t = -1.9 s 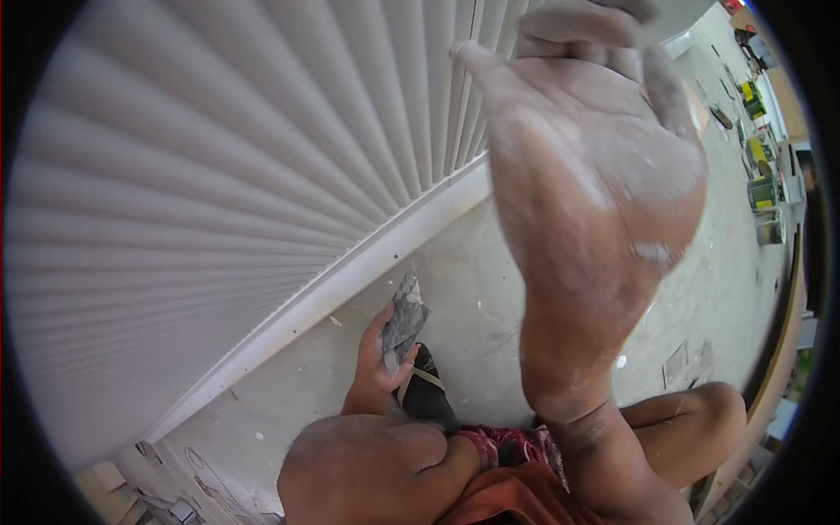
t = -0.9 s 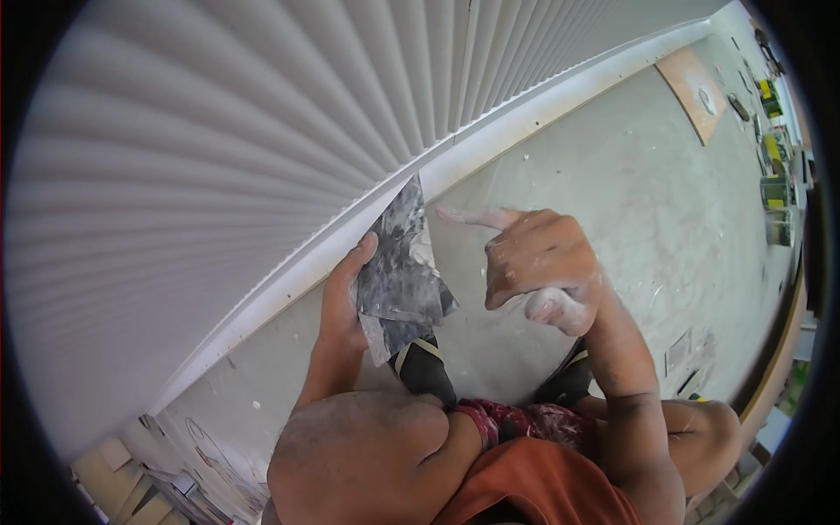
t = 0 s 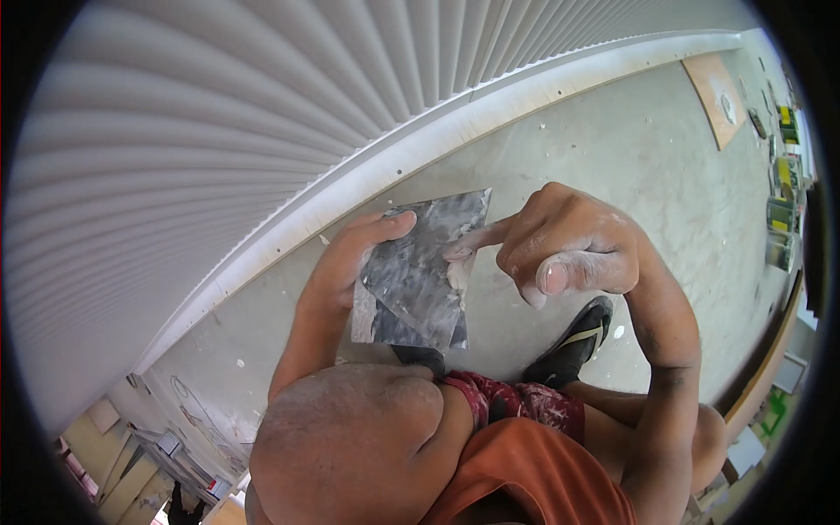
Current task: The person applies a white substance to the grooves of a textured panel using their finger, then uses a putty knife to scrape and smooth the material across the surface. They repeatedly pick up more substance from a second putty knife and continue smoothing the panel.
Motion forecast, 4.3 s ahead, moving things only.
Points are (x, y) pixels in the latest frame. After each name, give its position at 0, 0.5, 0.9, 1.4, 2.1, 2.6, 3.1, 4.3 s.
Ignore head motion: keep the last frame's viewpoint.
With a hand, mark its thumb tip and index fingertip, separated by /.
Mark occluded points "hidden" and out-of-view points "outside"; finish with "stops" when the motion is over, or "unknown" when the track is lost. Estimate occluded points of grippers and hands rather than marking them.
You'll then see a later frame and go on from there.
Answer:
stack of gray metal putty scraper blades: (417, 270) (423, 260) (407, 241) (419, 257) (411, 254) (410, 251) (404, 253) (399, 260)
left hand: (404, 212)/(422, 224) (410, 214)/(431, 228) (395, 204)/(414, 219) (400, 229)/(429, 224) (395, 229)/(422, 226) (392, 232)/(419, 226) (388, 233)/(413, 224) (384, 223)/(409, 240)
right hand: (553, 275)/(547, 300) (541, 236)/(536, 288) (571, 168)/(536, 256) (451, 79)/(577, 82) unknown

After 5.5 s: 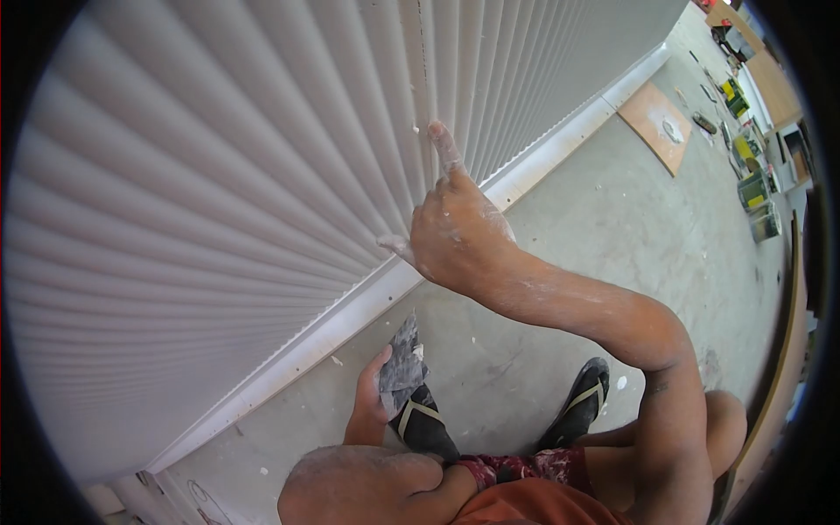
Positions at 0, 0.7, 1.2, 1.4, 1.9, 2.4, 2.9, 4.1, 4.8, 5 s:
right hand: (395, 244)/(463, 238) (380, 244)/(441, 237) (384, 258)/(450, 253) (368, 246)/(430, 242) (393, 283)/(449, 271) (294, 134)/(392, 114) (396, 175)/(438, 200) (358, 191)/(436, 194) (370, 193)/(435, 201) (374, 205)/(440, 211)

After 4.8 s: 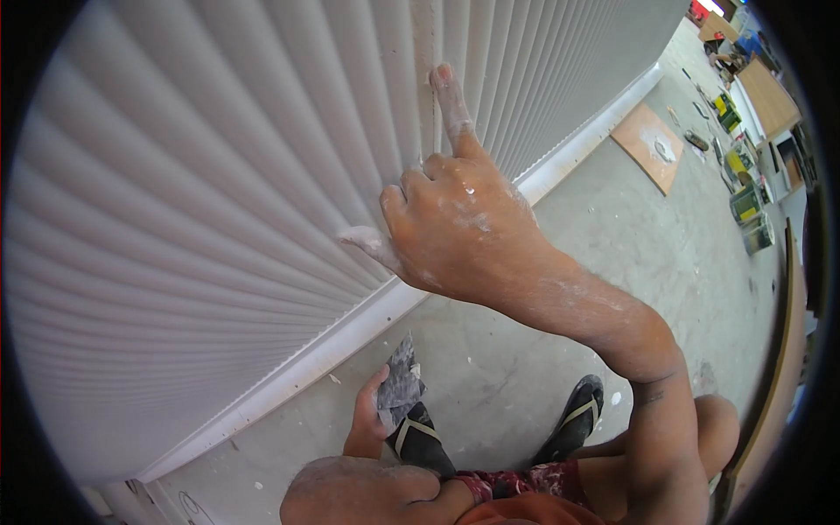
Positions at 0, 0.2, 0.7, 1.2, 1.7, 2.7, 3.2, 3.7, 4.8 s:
right hand: (379, 219)/(438, 227) (383, 230)/(442, 236) (366, 235)/(437, 232) (382, 260)/(451, 259) (385, 263)/(450, 257) (392, 251)/(443, 247) (364, 245)/(441, 246) (357, 263)/(439, 266) (312, 177)/(412, 174)

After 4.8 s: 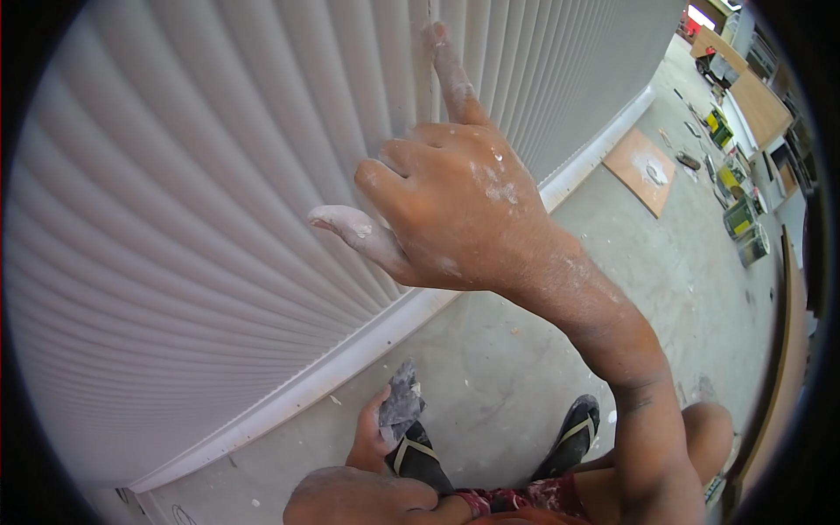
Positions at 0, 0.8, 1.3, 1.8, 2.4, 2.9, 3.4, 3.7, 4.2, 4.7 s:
right hand: (335, 211)/(415, 209) (348, 227)/(427, 223) (380, 279)/(440, 270) (342, 215)/(423, 203) (389, 251)/(432, 257) (417, 316)/(441, 312) (387, 220)/(428, 237) (391, 270)/(439, 269) (390, 271)/(439, 264) (354, 212)/(418, 219)

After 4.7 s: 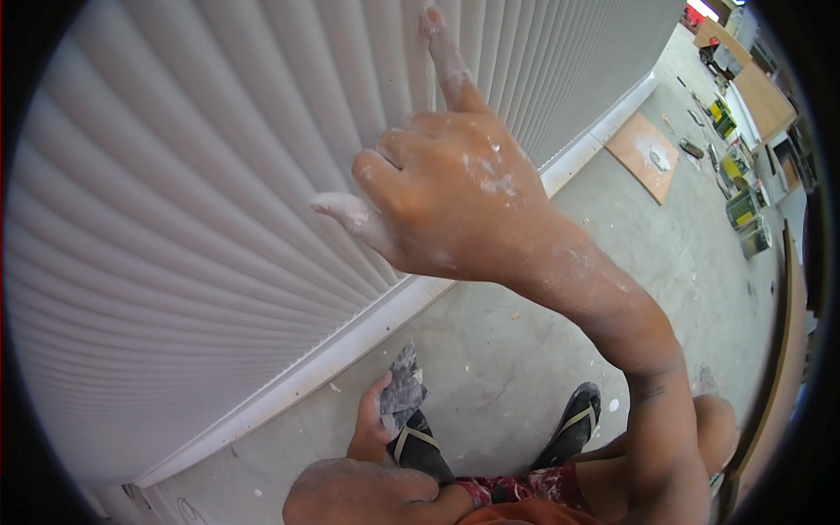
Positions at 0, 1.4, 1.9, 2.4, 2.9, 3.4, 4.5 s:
stack of gray metal putty scraper blades: (403, 390) (399, 390) (385, 394) (354, 382) (382, 381) (378, 385) (384, 388)
left hand: (387, 375)/(406, 371) (385, 376)/(404, 371) (380, 367)/(395, 373) (342, 362)/(358, 363) (369, 363)/(383, 373) (365, 365)/(375, 381) (367, 364)/(391, 380)
right hand: (349, 189)/(418, 197) (392, 269)/(427, 262) (419, 425)/(425, 409) (434, 370)/(466, 334) (350, 207)/(431, 194) (395, 279)/(436, 269) (310, 190)/(399, 202)

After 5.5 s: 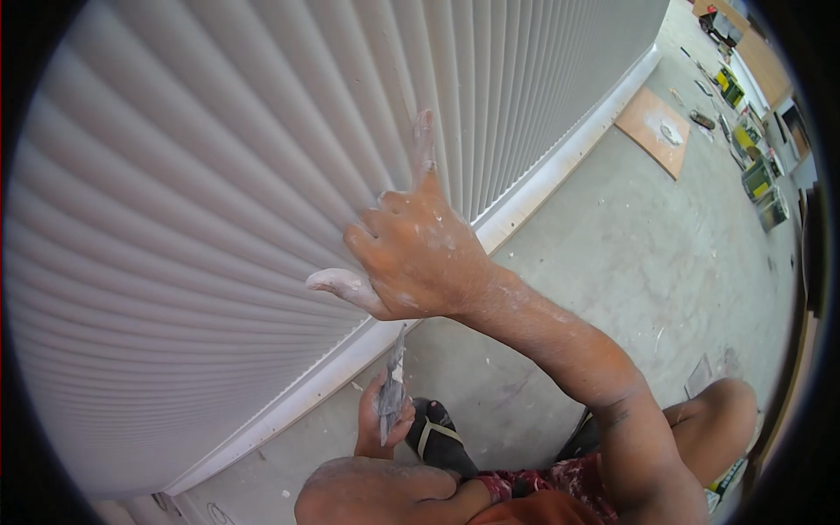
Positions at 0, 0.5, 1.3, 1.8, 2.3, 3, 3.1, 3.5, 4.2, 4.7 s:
left hand: (378, 368)/(394, 384) (378, 363)/(396, 374) (377, 368)/(392, 369) (380, 367)/(396, 369) (373, 372)/(389, 370) (373, 369)/(389, 372) (375, 367)/(391, 372) (373, 367)/(382, 379) (374, 366)/(392, 364) (376, 364)/(394, 362)
right hand: (317, 285)/(383, 253) (415, 356)/(441, 341) (402, 258)/(445, 208) (306, 283)/(375, 236) (328, 285)/(361, 256) (398, 315)/(408, 315) (420, 354)/(418, 362) (434, 403)/(436, 397) (307, 260)/(331, 259) (418, 305)/(419, 325)

